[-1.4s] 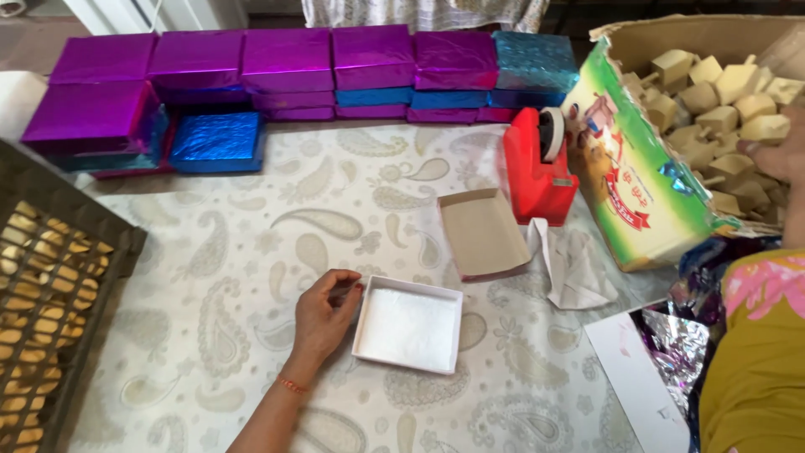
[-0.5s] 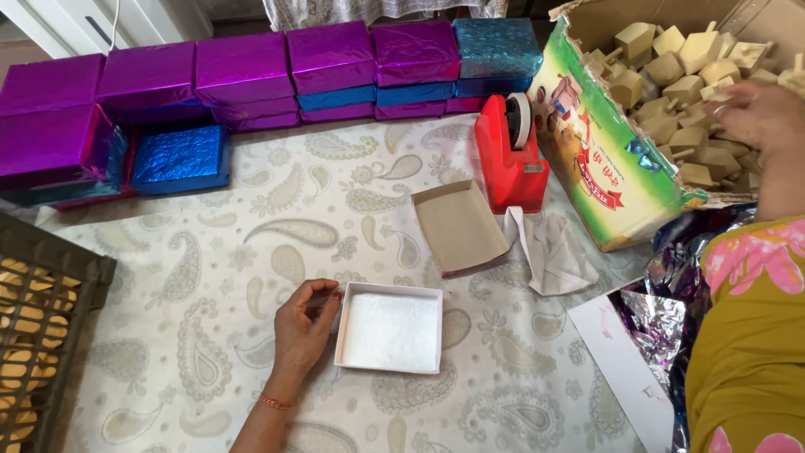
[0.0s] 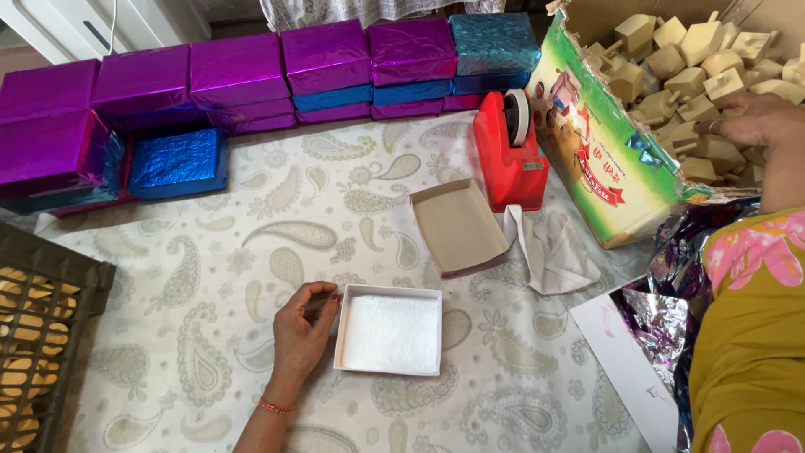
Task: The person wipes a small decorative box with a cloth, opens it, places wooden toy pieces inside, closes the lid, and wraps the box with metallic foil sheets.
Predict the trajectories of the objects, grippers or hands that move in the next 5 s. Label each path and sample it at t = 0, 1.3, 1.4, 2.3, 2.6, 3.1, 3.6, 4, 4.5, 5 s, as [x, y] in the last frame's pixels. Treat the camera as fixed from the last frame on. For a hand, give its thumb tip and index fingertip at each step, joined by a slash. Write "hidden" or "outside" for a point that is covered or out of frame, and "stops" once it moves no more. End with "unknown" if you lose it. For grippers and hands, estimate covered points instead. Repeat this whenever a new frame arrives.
right hand: [691, 131]/[721, 101] [710, 106]/[695, 95] [711, 116]/[701, 91] [710, 67]/[735, 63] [748, 41]/[766, 42] [683, 81]/[713, 85] [672, 93]/[687, 86] [674, 104]/[663, 86] [648, 136]/[645, 95] [659, 118]/[643, 102]

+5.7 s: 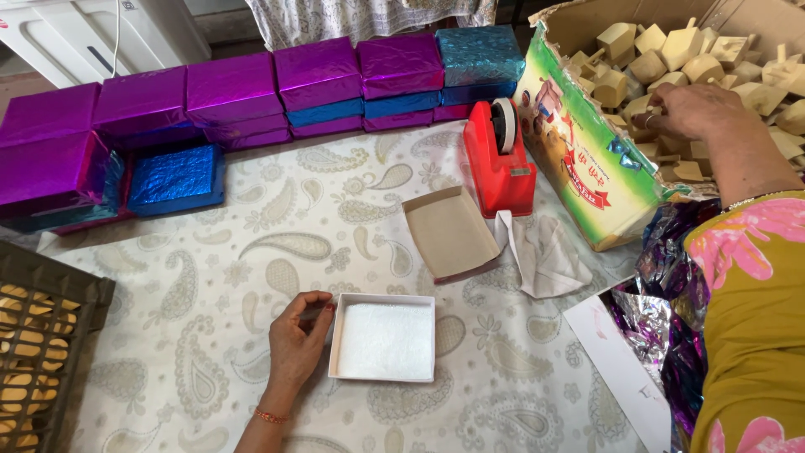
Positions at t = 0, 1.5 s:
right hand: [632, 124]/[655, 102] [651, 103]/[658, 69]

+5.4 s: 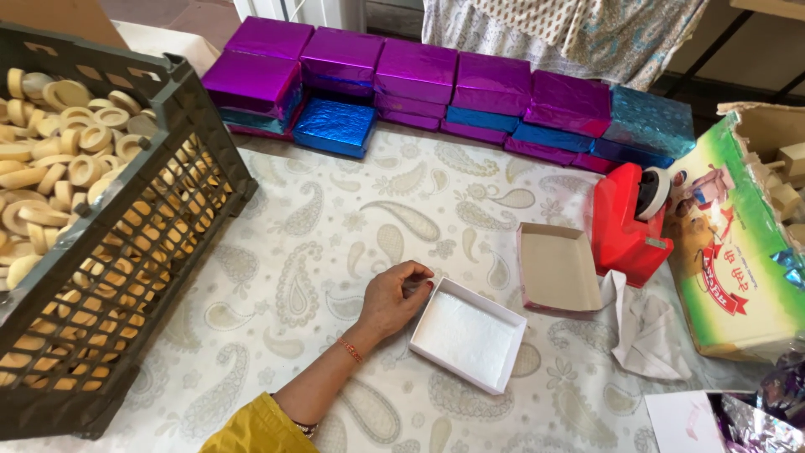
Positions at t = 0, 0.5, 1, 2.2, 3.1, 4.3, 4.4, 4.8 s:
white cardboard box base: [468, 335] [468, 335] [468, 335] [468, 335] [462, 347] [472, 361] stops
wooden spinning top: hidden hidden hidden [537, 331] [537, 331] [475, 355] [477, 360] [473, 369]
wooden spinning top: hidden hidden hidden [560, 334] [558, 339] [533, 334] stops
wooden spinning top: hidden hidden hidden [563, 312] [555, 299] [546, 284] stops
left hand: [428, 285]/[427, 277] [429, 288]/[430, 279] [424, 292]/[424, 283] [421, 289]/[421, 282] [444, 321]/[443, 290] [450, 324]/[450, 305] stops

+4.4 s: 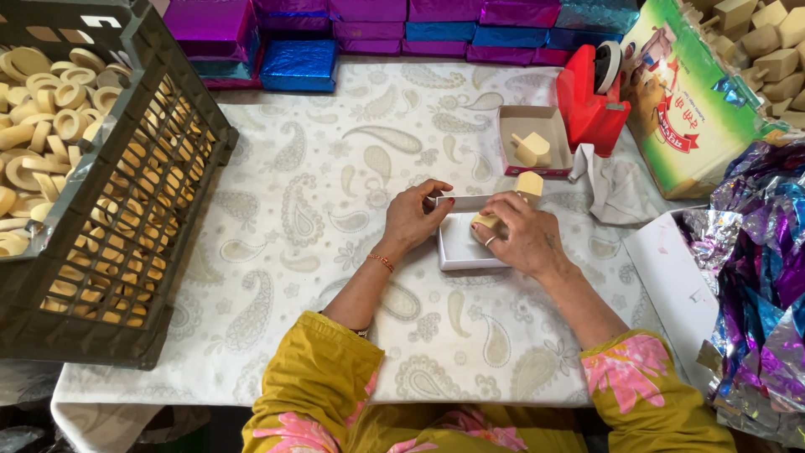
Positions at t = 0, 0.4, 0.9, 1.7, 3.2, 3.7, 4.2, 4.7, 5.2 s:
wooden spinning top: [485, 221] [483, 233] [468, 232] [465, 231] [459, 225] stops
wooden spinning top: [530, 185] [530, 185] [530, 185] [530, 185] [530, 185] [533, 185] [532, 188] [550, 167] [488, 214]
right hand: [476, 229]/[488, 213] [475, 248]/[477, 222] [466, 246]/[476, 223] [470, 244]/[480, 232] [471, 241]/[475, 232] [526, 190]/[530, 181] [535, 195]/[526, 179] [562, 167]/[563, 156] [486, 231]/[484, 214]

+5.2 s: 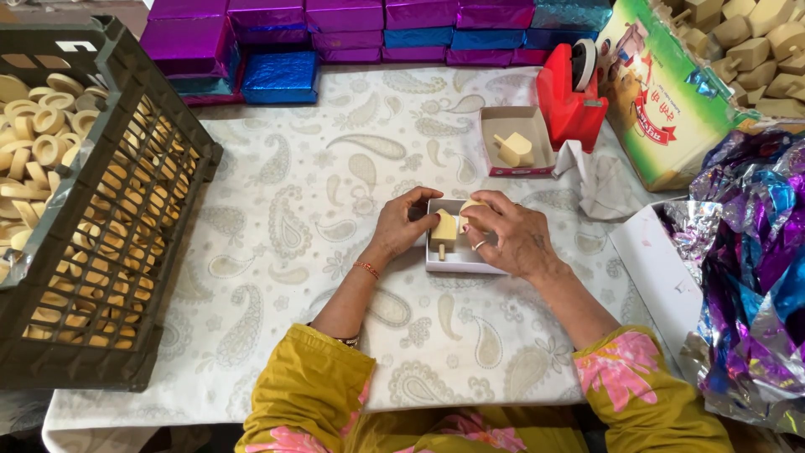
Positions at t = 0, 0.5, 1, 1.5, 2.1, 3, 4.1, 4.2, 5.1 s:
wooden spinning top: [514, 148] [514, 148] [514, 148] [514, 148] [513, 152] [496, 203] [492, 234] [493, 239] [495, 229]
right hand: [469, 232]/[466, 215] [470, 222]/[470, 208] [473, 222]/[473, 216] [520, 183]/[524, 182] [514, 157]/[520, 146] [499, 220]/[492, 196] [511, 232]/[492, 228] [506, 227]/[492, 222] [497, 245]/[490, 219]

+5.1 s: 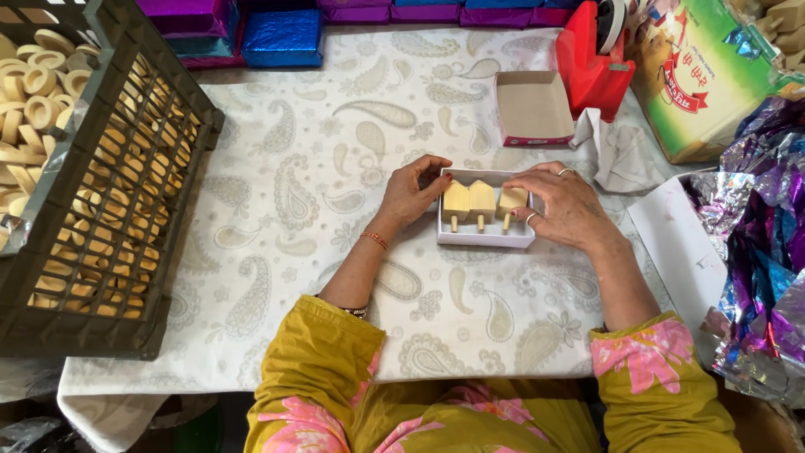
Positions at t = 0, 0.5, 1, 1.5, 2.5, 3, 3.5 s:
printed box lid with pink sides: [535, 108] [535, 108] [535, 108] [545, 122] [500, 153] [482, 180] [484, 194]
left hand: [449, 178]/[450, 166] [449, 179]/[451, 168] [450, 179]/[452, 168] [449, 173]/[449, 165] [431, 164]/[433, 137] [431, 167]/[428, 136] [445, 182]/[443, 152]
right hand: [514, 218]/[507, 191] [512, 215]/[492, 188] [537, 160]/[533, 142] [538, 167]/[534, 152] [553, 161]/[553, 150] [548, 173]/[543, 171] [529, 178]/[529, 160]

